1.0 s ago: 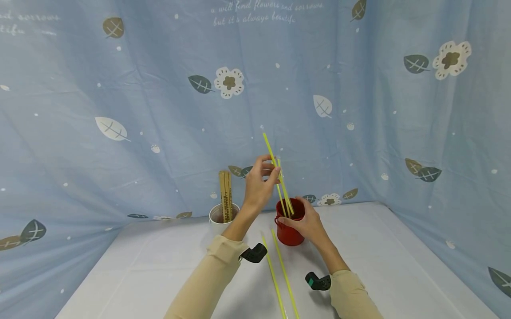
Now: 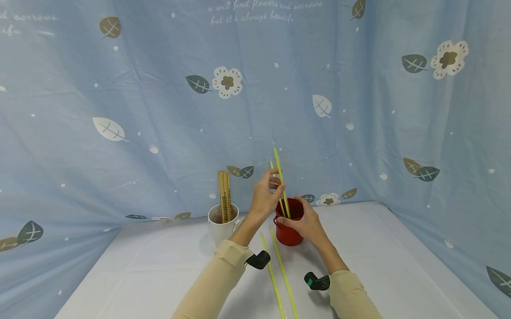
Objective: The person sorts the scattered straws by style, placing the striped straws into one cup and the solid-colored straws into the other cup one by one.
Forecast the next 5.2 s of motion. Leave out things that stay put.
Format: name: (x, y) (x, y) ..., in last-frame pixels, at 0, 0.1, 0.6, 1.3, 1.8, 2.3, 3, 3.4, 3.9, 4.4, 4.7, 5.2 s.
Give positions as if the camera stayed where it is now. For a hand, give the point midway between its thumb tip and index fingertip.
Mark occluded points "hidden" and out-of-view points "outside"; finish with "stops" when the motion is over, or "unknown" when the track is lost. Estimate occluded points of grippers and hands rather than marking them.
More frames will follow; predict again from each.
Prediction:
yellow-green straw: (273, 276) (273, 276) (273, 276) (273, 276) (273, 276) (273, 276) (273, 276) (273, 276) (273, 276) (273, 277) (270, 279) (262, 281)
left hand: (282, 179) (283, 180) (285, 186) (283, 185) (280, 187) (276, 195) (273, 215) (271, 233) (268, 246) (270, 256) (268, 260) (262, 272)

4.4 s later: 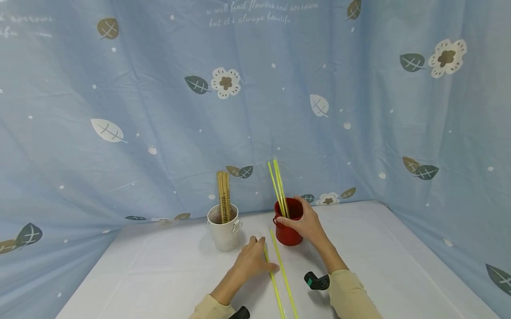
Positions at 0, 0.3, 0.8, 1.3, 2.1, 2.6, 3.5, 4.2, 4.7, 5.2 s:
yellow-green straw: (272, 277) (270, 280) (261, 282) (255, 278) (247, 276) (249, 270) (250, 262) (254, 253) (263, 230) (269, 209)
left hand: (269, 256) (268, 260) (262, 273) (256, 268) (251, 266) (254, 255) (256, 240) (260, 232) (265, 213) (270, 196)

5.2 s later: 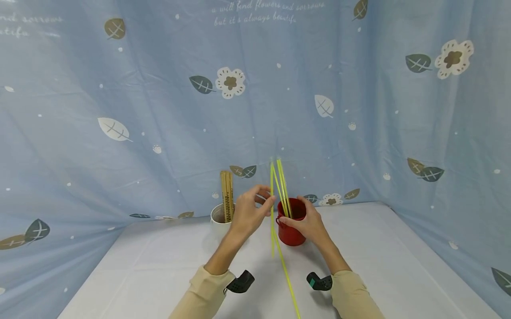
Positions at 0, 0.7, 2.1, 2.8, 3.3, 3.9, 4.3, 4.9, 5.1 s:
yellow-green straw: (272, 209) (276, 179) (286, 191) stops
left hand: (274, 196) (275, 168) (286, 184) (288, 193) (286, 192) (283, 202) (282, 205) (281, 218) (279, 224)

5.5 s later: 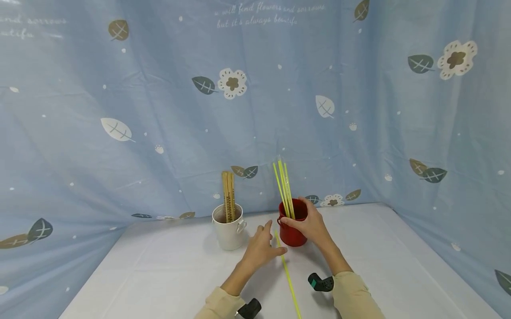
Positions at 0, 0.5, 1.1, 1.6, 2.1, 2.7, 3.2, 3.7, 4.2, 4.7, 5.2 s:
yellow-green straw: (288, 276) (288, 276) (288, 276) (288, 276) (274, 277) (266, 277) (264, 276) (265, 261) (264, 250) (269, 220) (275, 181)
left hand: (278, 237) (281, 252) (284, 257) (283, 264) (274, 265) (267, 268) (266, 263) (267, 242) (267, 231) (271, 205) (271, 169)

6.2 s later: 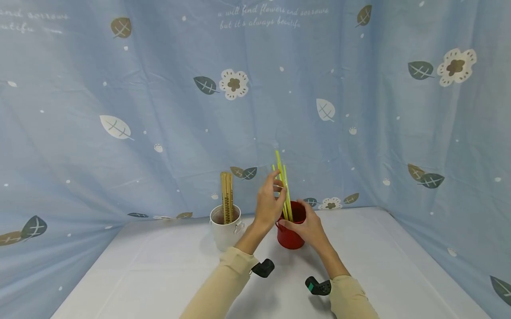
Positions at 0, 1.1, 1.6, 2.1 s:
left hand: (282, 179) (288, 190) (290, 195) (290, 196)

